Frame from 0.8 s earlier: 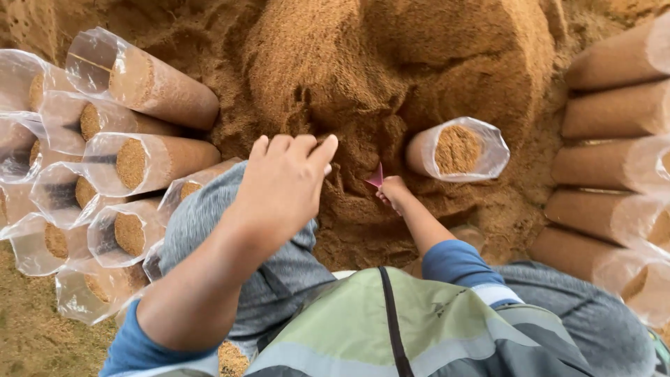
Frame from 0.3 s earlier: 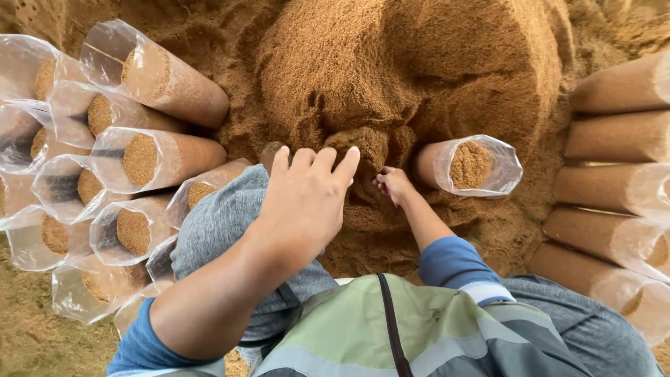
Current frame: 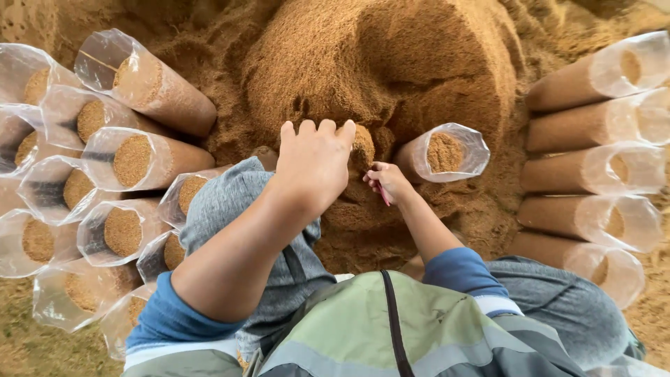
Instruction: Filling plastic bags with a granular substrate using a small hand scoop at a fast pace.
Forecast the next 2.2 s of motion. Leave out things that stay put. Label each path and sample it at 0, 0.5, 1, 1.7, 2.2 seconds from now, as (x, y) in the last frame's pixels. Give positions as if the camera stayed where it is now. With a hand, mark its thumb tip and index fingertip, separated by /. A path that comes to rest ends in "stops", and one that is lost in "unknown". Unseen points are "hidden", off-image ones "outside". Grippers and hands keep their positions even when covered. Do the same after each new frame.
small pink hand scoop: (368, 168) (435, 157) (467, 145) (372, 182) (364, 170)
left hand: (338, 151)/(345, 131) (359, 149)/(364, 131) (365, 151)/(364, 132) (317, 152)/(319, 130) (322, 161)/(321, 138)
right hand: (370, 171)/(369, 163) (438, 174)/(435, 163) (466, 174)/(474, 169) (375, 191)/(376, 190) (362, 170)/(364, 165)

